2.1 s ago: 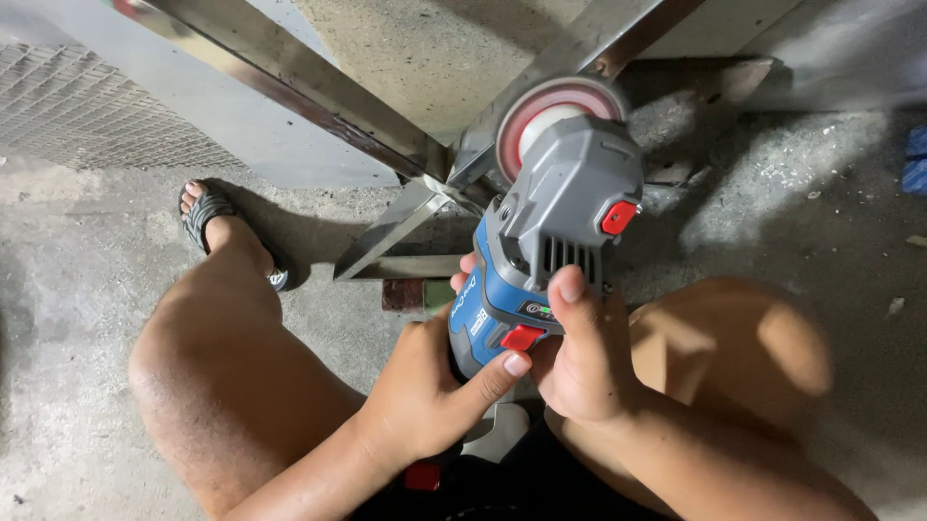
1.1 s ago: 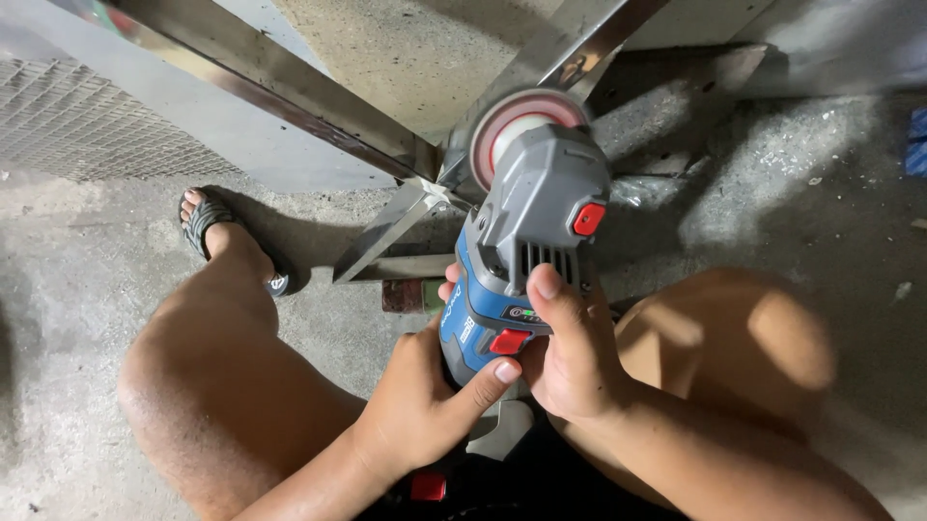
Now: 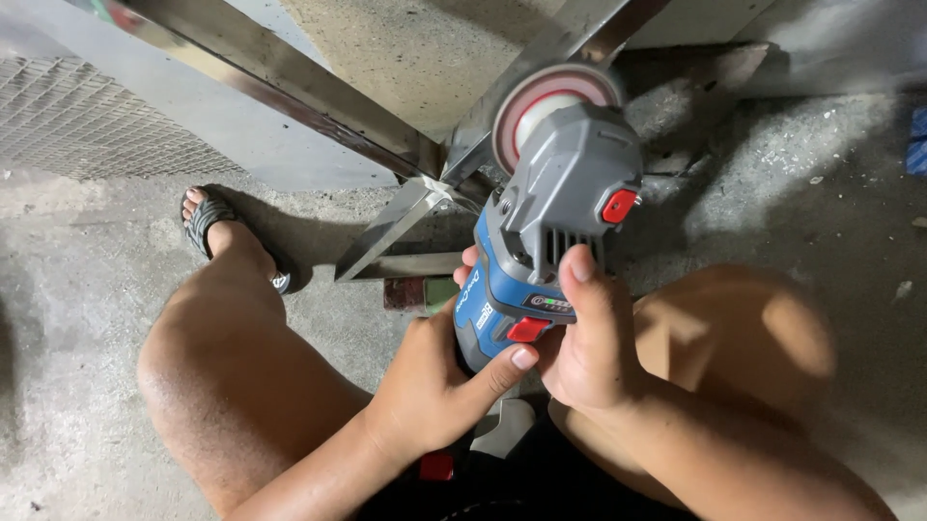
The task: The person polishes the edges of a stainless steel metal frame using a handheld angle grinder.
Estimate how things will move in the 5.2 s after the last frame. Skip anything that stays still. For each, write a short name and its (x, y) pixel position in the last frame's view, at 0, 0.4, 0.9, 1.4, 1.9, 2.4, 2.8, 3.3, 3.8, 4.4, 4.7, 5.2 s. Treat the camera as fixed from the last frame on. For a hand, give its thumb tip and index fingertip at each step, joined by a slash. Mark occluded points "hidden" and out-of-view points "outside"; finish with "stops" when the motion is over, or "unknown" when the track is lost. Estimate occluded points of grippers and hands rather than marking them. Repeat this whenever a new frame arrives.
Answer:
blue and grey angle grinder: (539, 240) (547, 233) (536, 239) (552, 231) (546, 230) (526, 241) (522, 243) (529, 243) (531, 244) (528, 237) (517, 245) (534, 238)
left hand: (522, 360)/(506, 321) (528, 355)/(507, 317) (526, 356)/(510, 321) (532, 352)/(516, 313) (529, 351)/(514, 314) (517, 358)/(506, 333) (518, 360)/(506, 338) (523, 358)/(505, 331) (525, 359)/(509, 324) (485, 319)/(492, 314) (455, 304)/(500, 305) (473, 307)/(500, 305)
right hand: (581, 257)/(504, 223) (595, 251)/(512, 215) (573, 257)/(512, 215) (594, 250)/(519, 209) (585, 251)/(522, 202) (559, 264)/(507, 219) (555, 265)/(505, 220) (564, 265)/(518, 213) (566, 263)/(510, 221) (549, 262)/(510, 204) (532, 270)/(502, 214) (558, 259)/(507, 216)

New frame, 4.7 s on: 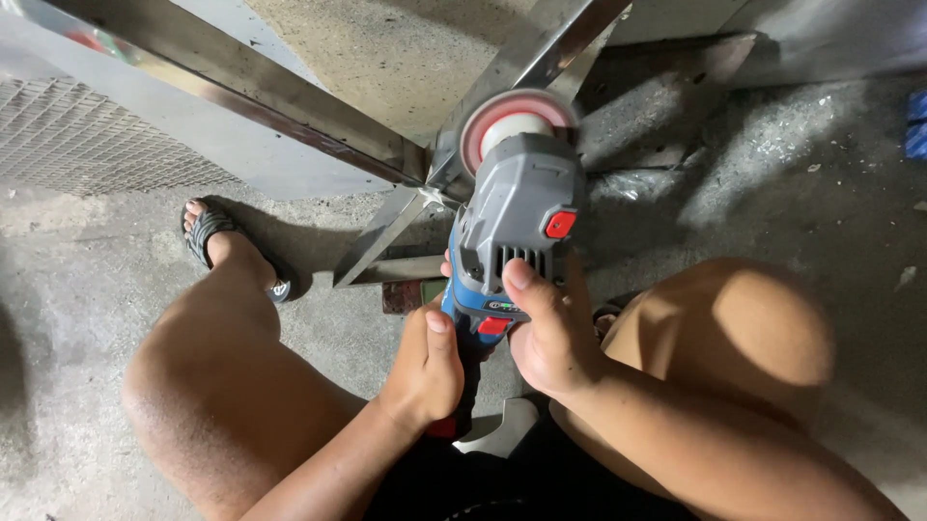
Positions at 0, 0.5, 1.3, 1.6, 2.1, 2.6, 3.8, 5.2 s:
blue and grey angle grinder: (501, 249) (517, 241) (500, 255) (513, 243) (506, 250) (506, 248) (529, 239) (511, 248)
left hand: (441, 310)/(491, 309) (458, 313)/(490, 309) (447, 319)/(490, 326) (457, 316)/(493, 316) (455, 319)/(486, 338) (457, 319)/(491, 327) (470, 310)/(494, 322) (459, 318)/(488, 342)
right hand: (512, 274)/(483, 219) (536, 264)/(488, 221) (514, 276)/(488, 228) (533, 267)/(490, 219) (521, 269)/(491, 222) (524, 269)/(490, 223) (549, 258)/(513, 201) (528, 271)/(496, 224)

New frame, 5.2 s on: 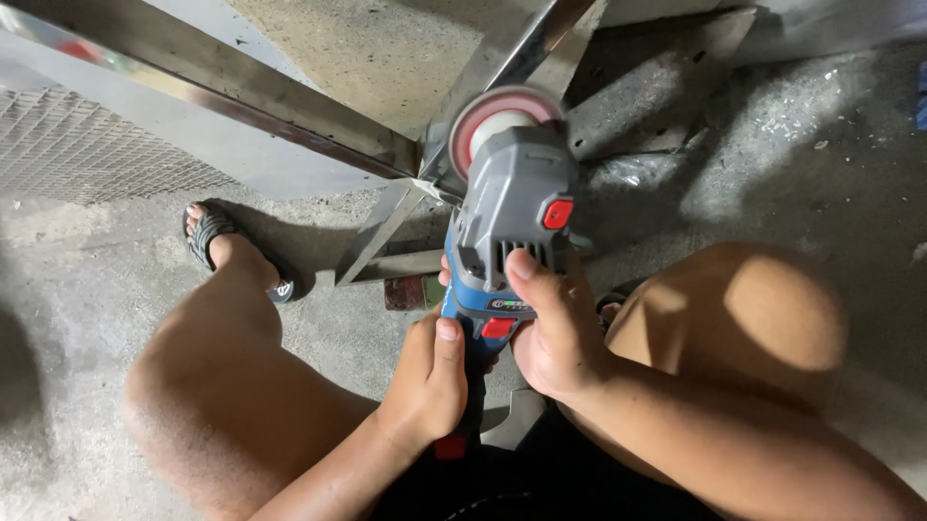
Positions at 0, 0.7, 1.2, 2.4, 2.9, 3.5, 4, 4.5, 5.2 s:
blue and grey angle grinder: (500, 245) (516, 236) (509, 245) (509, 242) (533, 230) (515, 241) (522, 236) stops
left hand: (451, 317)/(484, 340) (460, 314)/(489, 310) (457, 322)/(486, 340) (459, 321)/(495, 333) (476, 318)/(509, 308) (464, 326)/(501, 333) (469, 327)/(505, 334) (467, 331)/(505, 331) (470, 328)/(510, 323)
right hand: (513, 268)/(481, 220) (537, 258)/(490, 211) (526, 267)/(486, 222) (526, 262)/(494, 223) (557, 249)/(515, 195) (528, 261)/(504, 216) (541, 256)/(499, 220) stops

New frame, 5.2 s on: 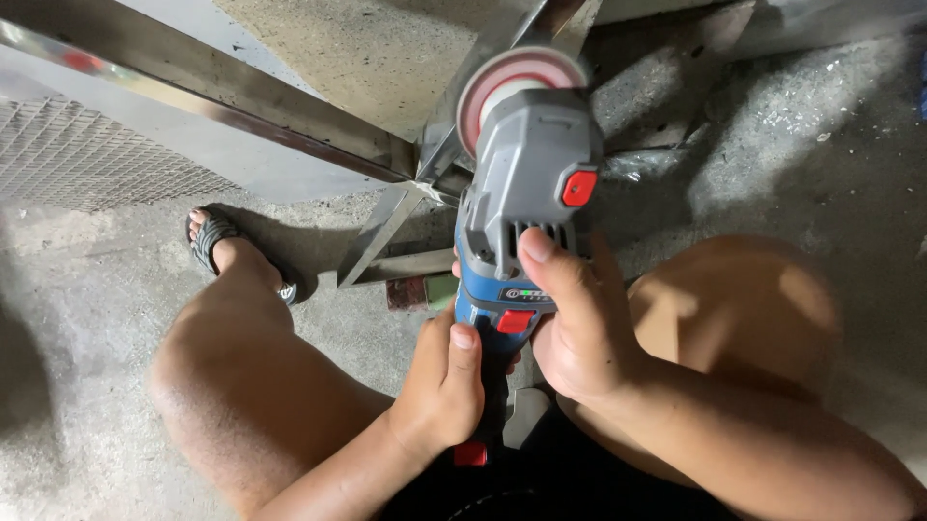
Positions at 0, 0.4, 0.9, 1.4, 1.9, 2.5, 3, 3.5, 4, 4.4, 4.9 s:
left hand: (465, 325)/(508, 319) (473, 318)/(514, 305) (472, 327)/(515, 320) (479, 321)/(514, 310) (476, 328)/(520, 313) (478, 331)/(517, 320) (478, 324)/(517, 300) (472, 331)/(513, 312) (469, 325)/(515, 319) (470, 327)/(511, 324) (473, 327)/(511, 308)
right hand: (533, 247)/(494, 215) (548, 241)/(505, 202) (536, 256)/(505, 218) (545, 245)/(517, 194) (537, 251)/(507, 208) (536, 254)/(508, 209) (543, 247)/(507, 204) (527, 253)/(500, 215) (529, 247)/(511, 197) (519, 251)/(505, 203) (531, 245)/(503, 201)

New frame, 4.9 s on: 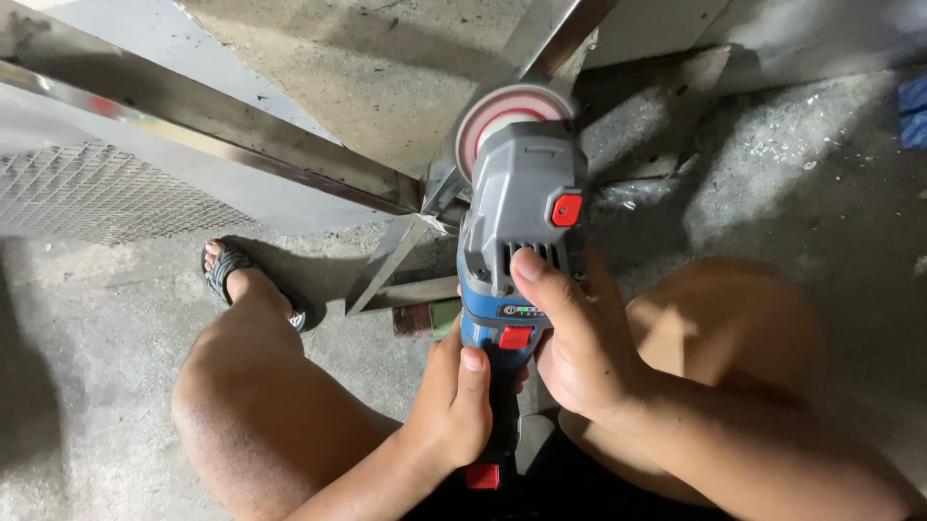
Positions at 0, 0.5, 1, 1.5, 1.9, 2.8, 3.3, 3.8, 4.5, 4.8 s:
blue and grey angle grinder: (516, 246) (509, 252) (512, 246) (504, 252) (505, 250) (502, 256) (500, 264) (494, 282) (490, 269) (494, 268)
left hand: (476, 347)/(512, 328) (474, 352)/(506, 342) (473, 347)/(511, 330) (472, 353)/(509, 342) (474, 353)/(511, 331) (471, 347)/(510, 334) (465, 345)/(505, 355) (460, 374)/(493, 383) (502, 399)/(490, 361) (505, 402)/(494, 360)
right hand: (527, 268)/(501, 228) (518, 271)/(493, 227) (525, 266)/(495, 228) (514, 272)/(498, 223) (516, 273)/(496, 230) (512, 278)/(498, 236) (506, 297)/(502, 240) (480, 333)/(486, 275) (481, 310)/(458, 272) (490, 312)/(487, 248)

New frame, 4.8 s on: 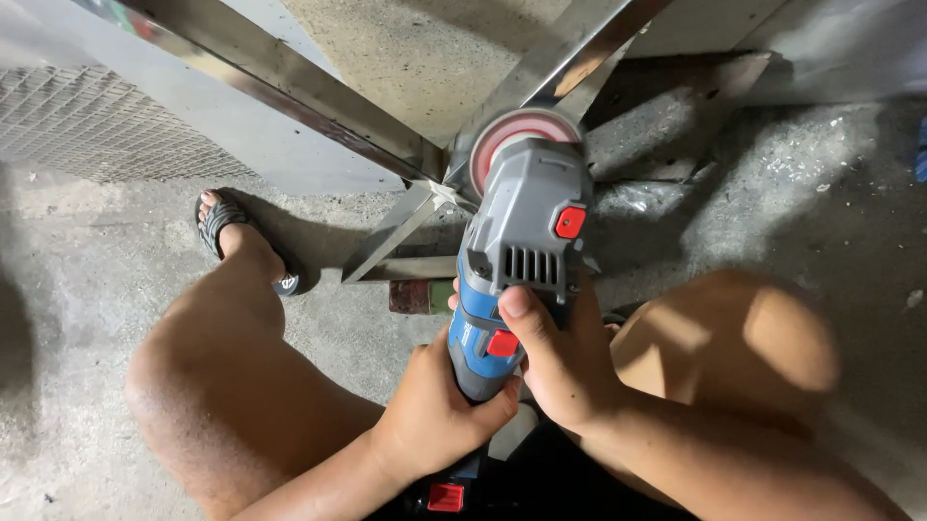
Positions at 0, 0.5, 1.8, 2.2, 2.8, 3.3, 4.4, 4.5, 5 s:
blue and grey angle grinder: (514, 258) (516, 257) (524, 256) (517, 259) (547, 251) (548, 254) (531, 255) (535, 252) (538, 251)
left hand: (507, 393)/(499, 349) (509, 389)/(501, 346) (527, 381)/(511, 334) (524, 383)/(515, 342) (536, 382)/(524, 327) (540, 387)/(527, 330) (538, 387)/(526, 335) (540, 385)/(526, 329) (544, 381)/(528, 327)
right hand: (510, 301)/(511, 236) (512, 300)/(512, 235) (522, 286)/(521, 230) (518, 290)/(520, 238) (548, 281)/(530, 224) (549, 283)/(527, 226) (543, 278)/(530, 224) stops

